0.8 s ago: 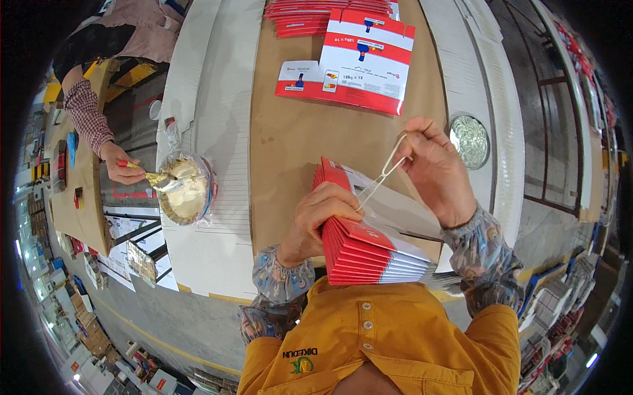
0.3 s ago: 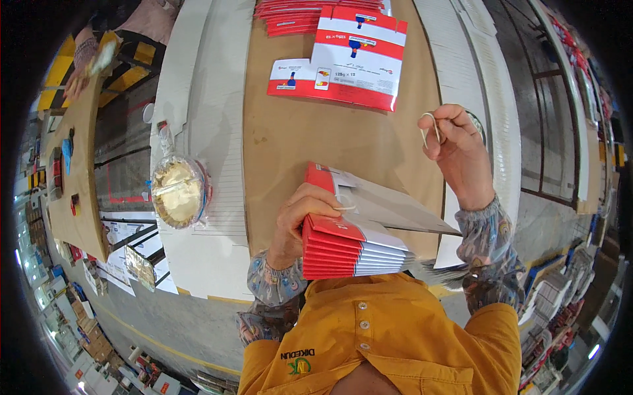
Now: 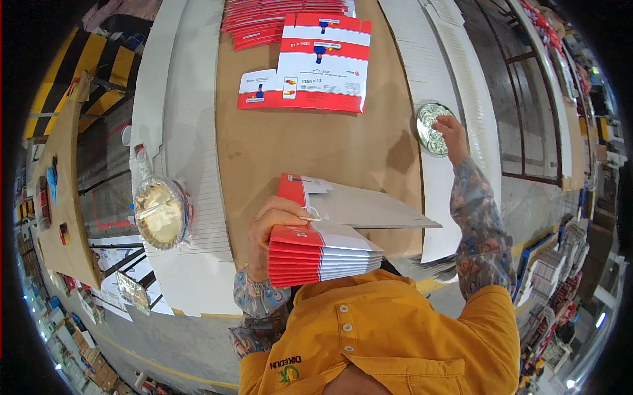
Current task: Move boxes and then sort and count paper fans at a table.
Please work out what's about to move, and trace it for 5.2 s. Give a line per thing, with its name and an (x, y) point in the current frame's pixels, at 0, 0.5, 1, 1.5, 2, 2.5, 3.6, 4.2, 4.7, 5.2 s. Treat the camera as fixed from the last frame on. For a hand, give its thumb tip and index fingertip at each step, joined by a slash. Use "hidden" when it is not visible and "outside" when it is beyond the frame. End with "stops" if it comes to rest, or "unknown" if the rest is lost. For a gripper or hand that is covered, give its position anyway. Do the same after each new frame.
bundle of folded red and white cartons: (321, 237) (307, 244) (312, 238) (322, 205) (329, 218) (320, 221) (227, 185) (237, 160) (240, 178) (280, 214)
pale string loop: (312, 213) (298, 217) (303, 199) hidden hidden hidden hidden hidden hidden hidden
left hand: (306, 237)/(298, 225) (300, 236)/(290, 225) (307, 236)/(293, 219) (322, 218)/(292, 187) (320, 225)/(296, 203) (311, 230)/(289, 204) (222, 189)/(222, 184) (227, 183)/(221, 182) (242, 194)/(228, 180) (245, 213)/(237, 208)
right hand: (432, 120)/(430, 116) (373, 164)/(361, 145) (314, 200)/(313, 199) (200, 201)/(196, 197) (361, 138)/(359, 140) (353, 117)/(357, 117) (214, 24)/(218, 19) (117, 64)/(118, 54) (347, 35)/(347, 37) (472, 148)/(472, 146)

